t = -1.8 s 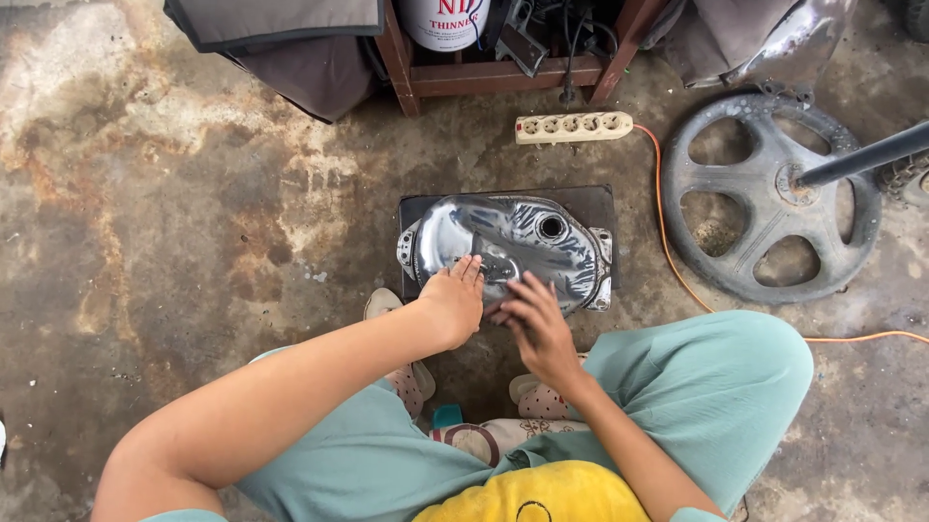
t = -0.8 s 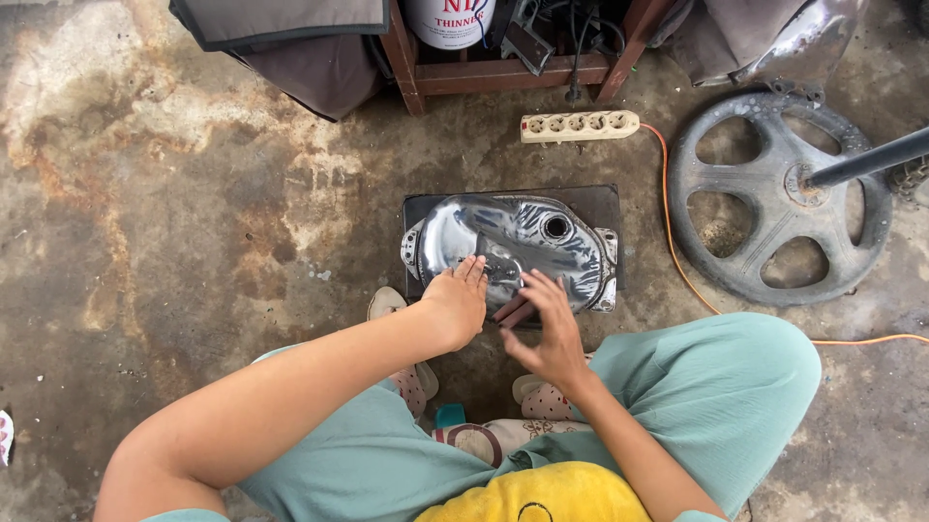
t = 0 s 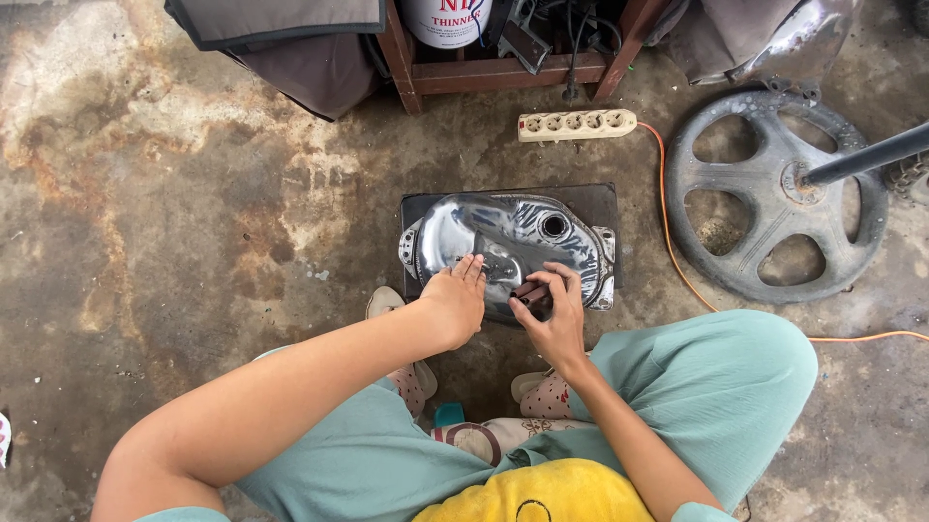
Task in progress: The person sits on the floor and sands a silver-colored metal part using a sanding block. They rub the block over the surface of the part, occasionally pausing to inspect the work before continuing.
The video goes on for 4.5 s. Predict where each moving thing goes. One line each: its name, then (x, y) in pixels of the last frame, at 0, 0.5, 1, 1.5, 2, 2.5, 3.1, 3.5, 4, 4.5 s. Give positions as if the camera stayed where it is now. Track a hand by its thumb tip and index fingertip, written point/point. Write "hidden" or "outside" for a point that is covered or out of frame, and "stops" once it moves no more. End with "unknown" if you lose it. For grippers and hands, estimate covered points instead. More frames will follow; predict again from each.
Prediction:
brown sanding block: (530, 294) (520, 311) (523, 303) (516, 322) (520, 316) (539, 289) (533, 295) (531, 288) (515, 314) (537, 285)
right hand: (508, 302)/(528, 279) (496, 320)/(519, 294) (498, 315)/(531, 283) (490, 339)/(520, 295) (495, 329)/(524, 286) (520, 295)/(544, 268) (511, 303)/(536, 272) (514, 294)/(533, 268) (489, 332)/(506, 298) (520, 285)/(535, 271)

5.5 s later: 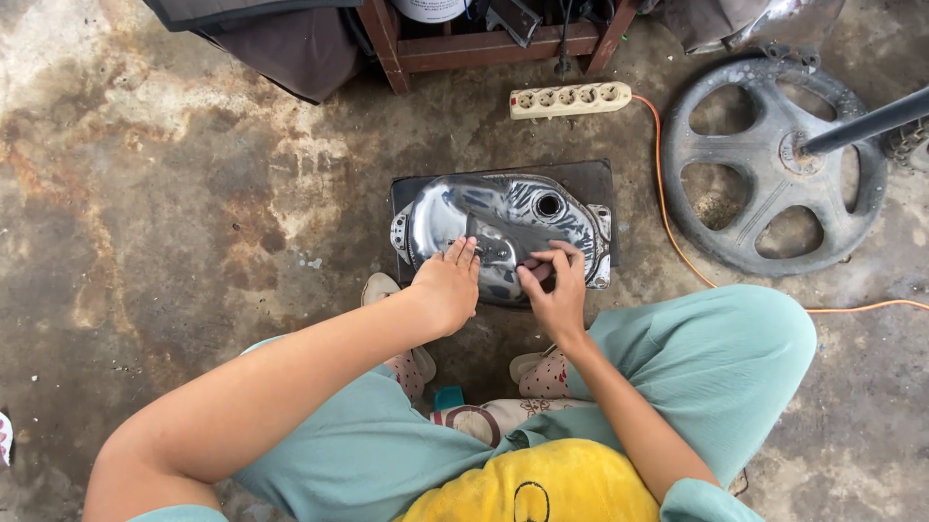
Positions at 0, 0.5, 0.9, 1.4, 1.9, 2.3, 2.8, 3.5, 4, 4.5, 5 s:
brown sanding block: (537, 270) (524, 286) (520, 292) (520, 295) (545, 268) (543, 267) (523, 291) (539, 263) (542, 262) (537, 271) (528, 284)
right hand: (513, 281)/(528, 264) (505, 293)/(524, 271) (497, 302)/(521, 276) (496, 304)/(520, 276) (527, 264)/(543, 258) (524, 264)/(543, 258) (498, 299)/(521, 274) (520, 260)/(535, 254) (522, 258)/(539, 253) (519, 269)/(536, 256) (512, 285)/(526, 269)

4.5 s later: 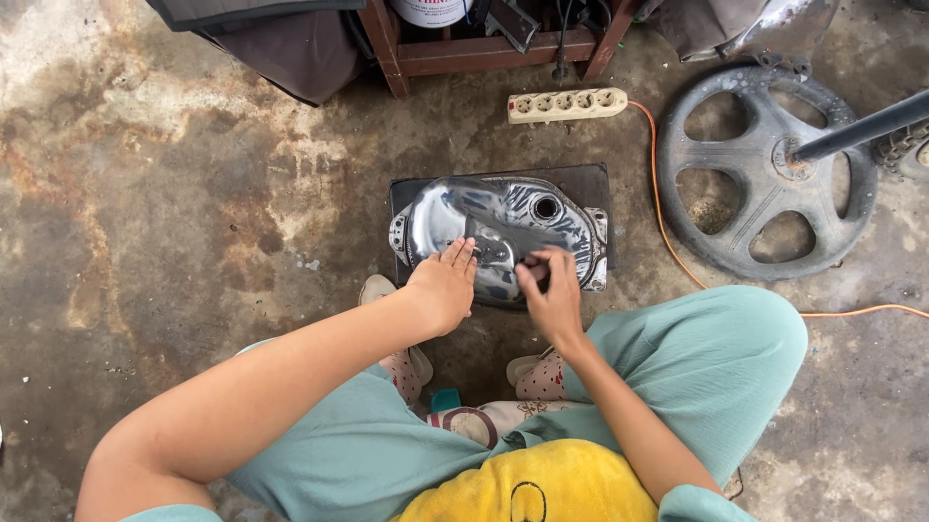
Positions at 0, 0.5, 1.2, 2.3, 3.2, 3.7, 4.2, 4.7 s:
brown sanding block: (534, 271) (525, 284) (531, 277) (512, 275) (505, 307) (534, 269) (513, 299) (525, 288)
right hand: (516, 269)/(533, 257) (510, 285)/(523, 269) (513, 274)/(524, 264) (494, 276)/(511, 253) (484, 313)/(502, 284) (520, 267)/(533, 257) (486, 313)/(506, 286) (507, 296)/(526, 272)

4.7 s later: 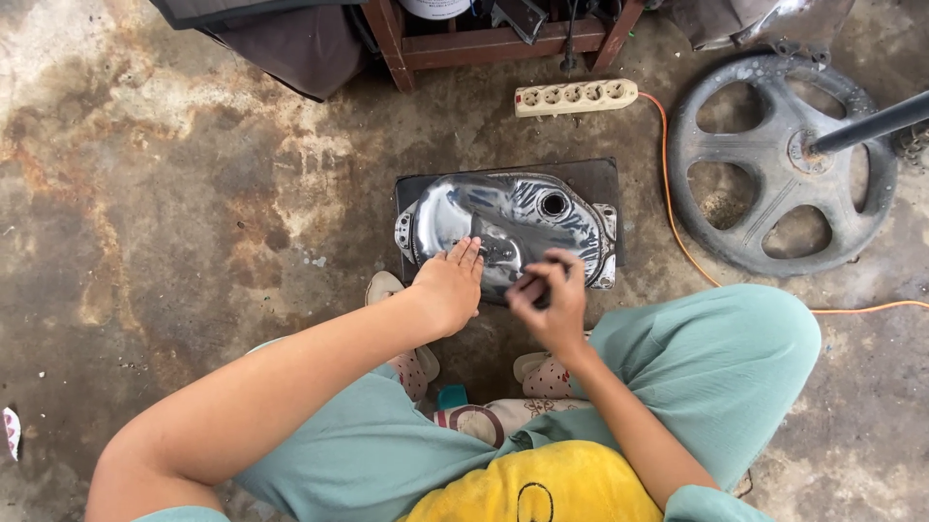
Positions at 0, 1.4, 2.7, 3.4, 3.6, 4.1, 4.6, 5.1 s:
brown sanding block: (528, 287) (520, 289) (509, 300) (516, 295) (551, 262) (509, 300) (537, 270) (529, 272)
right hand: (510, 295)/(530, 272) (497, 294)/(522, 274) (483, 305)/(510, 280) (490, 300)/(516, 275) (527, 255)/(552, 250) (483, 306)/(510, 279) (513, 265)/(534, 255) (506, 273)/(531, 255)

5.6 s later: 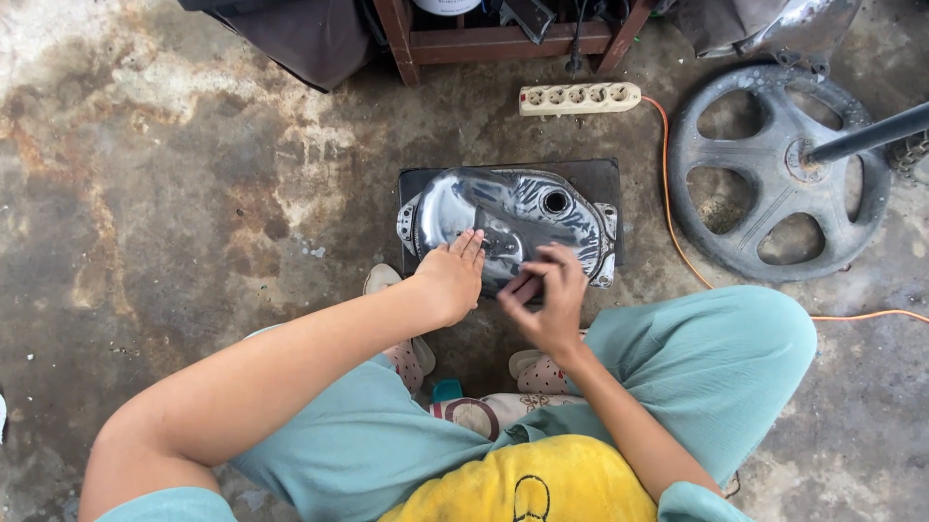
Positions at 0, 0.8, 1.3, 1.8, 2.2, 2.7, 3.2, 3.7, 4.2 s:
brown sanding block: (523, 287) (515, 293) (531, 271) (540, 269) (538, 274) (510, 299) (525, 279) (546, 257) (516, 294)
right hand: (497, 293)/(524, 268) (488, 301)/(514, 272) (512, 275)/(533, 256) (517, 270)/(542, 254) (513, 275)/(540, 256) (485, 306)/(512, 277) (500, 282)/(527, 259) (523, 257)/(551, 243) (489, 300)/(518, 273)

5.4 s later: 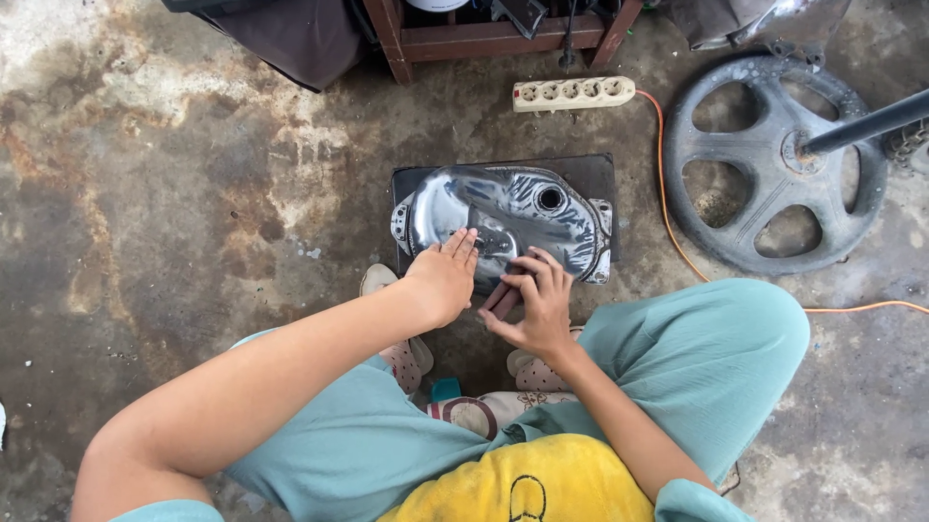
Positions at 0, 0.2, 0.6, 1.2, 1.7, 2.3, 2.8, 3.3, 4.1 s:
brown sanding block: (502, 300) (529, 260) (503, 284) (523, 279) (503, 301) (504, 287) (532, 260) (528, 259) (541, 255)
right hand: (477, 306)/(502, 279) (506, 258)/(530, 243) (477, 287)/(505, 260) (498, 286)/(524, 259) (482, 306)/(505, 279) (485, 291)/(506, 265) (511, 258)/(532, 242) (508, 258)/(531, 240) (519, 256)/(550, 239)

